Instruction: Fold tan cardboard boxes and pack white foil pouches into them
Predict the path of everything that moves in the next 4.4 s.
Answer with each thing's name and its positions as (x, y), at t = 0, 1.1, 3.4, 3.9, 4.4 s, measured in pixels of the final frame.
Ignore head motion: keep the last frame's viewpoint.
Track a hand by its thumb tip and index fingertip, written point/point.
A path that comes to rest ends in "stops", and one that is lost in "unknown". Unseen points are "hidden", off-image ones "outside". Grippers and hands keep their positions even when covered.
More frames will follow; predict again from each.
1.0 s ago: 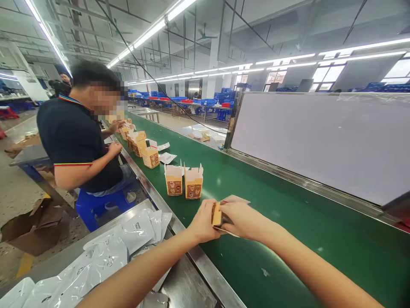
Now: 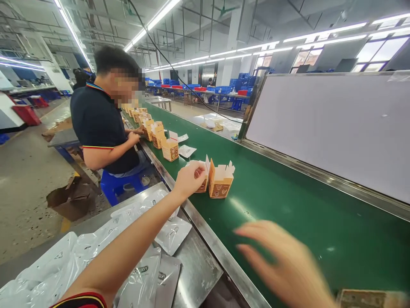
tan cardboard box: (221, 182) (249, 197) outside stops
tan cardboard box: (202, 179) (213, 186) (260, 225) (309, 260) (361, 286)
tan cardboard box: (170, 150) (170, 150) (170, 150) (170, 150) (224, 188)
white foil pouch: hidden (205, 171) (270, 233) (332, 247) outside
white foil pouch: (186, 151) (186, 151) (186, 151) (186, 151) (245, 186)
left hand: (202, 174)/(205, 175) (251, 218)/(228, 186) (242, 226)/(251, 206) (278, 252)/(266, 223) (225, 202)/(210, 186)
right hand: (211, 244)/(206, 230) (278, 185)/(272, 183) (267, 225)/(254, 215) (332, 276)/(321, 281) (239, 189)/(238, 180)

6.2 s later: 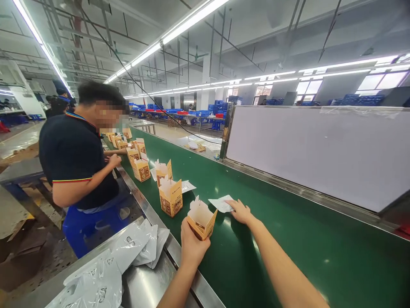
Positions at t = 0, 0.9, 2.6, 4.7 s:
tan cardboard box: (201, 222) (350, 299) hidden hidden
tan cardboard box: (171, 198) (171, 198) (210, 230) hidden
tan cardboard box: (141, 169) (141, 169) (141, 169) (210, 227)
white foil pouch: (222, 204) (272, 255) hidden hidden
white foil pouch: hidden hidden (177, 189) (225, 195)
right hand: (229, 210)/(224, 201) (264, 275)/(258, 275) (231, 229)/(227, 211) (229, 194)/(231, 195)

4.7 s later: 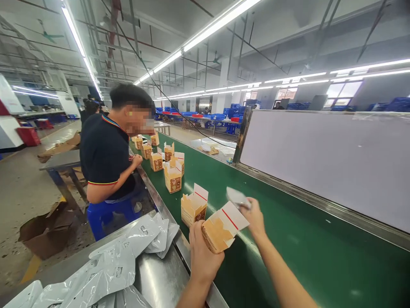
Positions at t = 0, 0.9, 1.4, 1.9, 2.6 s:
tan cardboard box: (219, 231) (258, 283) hidden hidden hidden
tan cardboard box: (193, 209) (193, 209) (193, 209) (228, 242) (240, 258)
white foil pouch: (238, 198) outside hidden hidden hidden
left hand: (213, 247)/(205, 222) (246, 275)/(239, 252) (250, 279)/(230, 251) (234, 260)/(209, 232) (245, 272)/(224, 242)
right hand: (242, 198)/(244, 200) (293, 304)/(255, 286) unknown

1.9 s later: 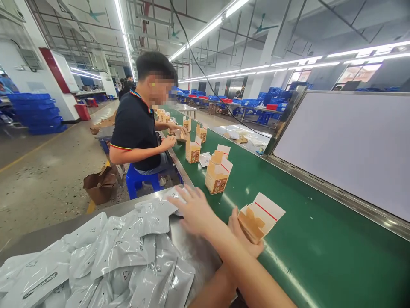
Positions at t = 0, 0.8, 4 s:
tan cardboard box: (254, 223) (278, 239) hidden
left hand: (259, 239)/(234, 211) (270, 251)/(251, 222) (300, 255)/(275, 214)
right hand: (173, 226)/(165, 210) (350, 244)/(330, 225) unknown

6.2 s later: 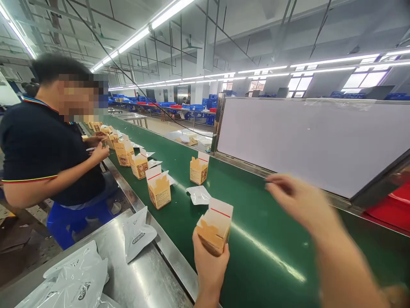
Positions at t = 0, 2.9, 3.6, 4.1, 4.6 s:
tan cardboard box: (159, 191) (268, 272) hidden hidden hidden
tan cardboard box: (199, 170) (199, 170) (249, 202) (205, 222) (224, 240)
white foil pouch: hidden (187, 183) (187, 183) (197, 179) (240, 271)
left hand: (221, 243)/(198, 226) (258, 283)/(248, 242) (251, 214)/(239, 197) (204, 236)/(194, 215) (227, 254)/(216, 228)
right hand: (251, 187)/(250, 182) (281, 293)/(257, 275) unknown

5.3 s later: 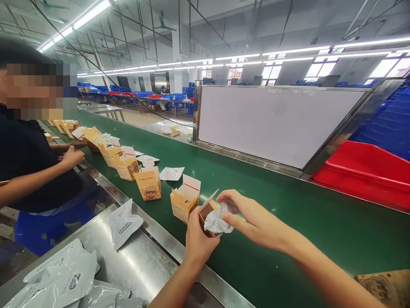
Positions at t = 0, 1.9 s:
tan cardboard box: (209, 216) (316, 238)
tan cardboard box: (184, 203) (201, 228)
left hand: (217, 231)/(205, 206) (208, 239)/(193, 221)
right hand: (219, 214)/(215, 207) (224, 194)/(220, 184)

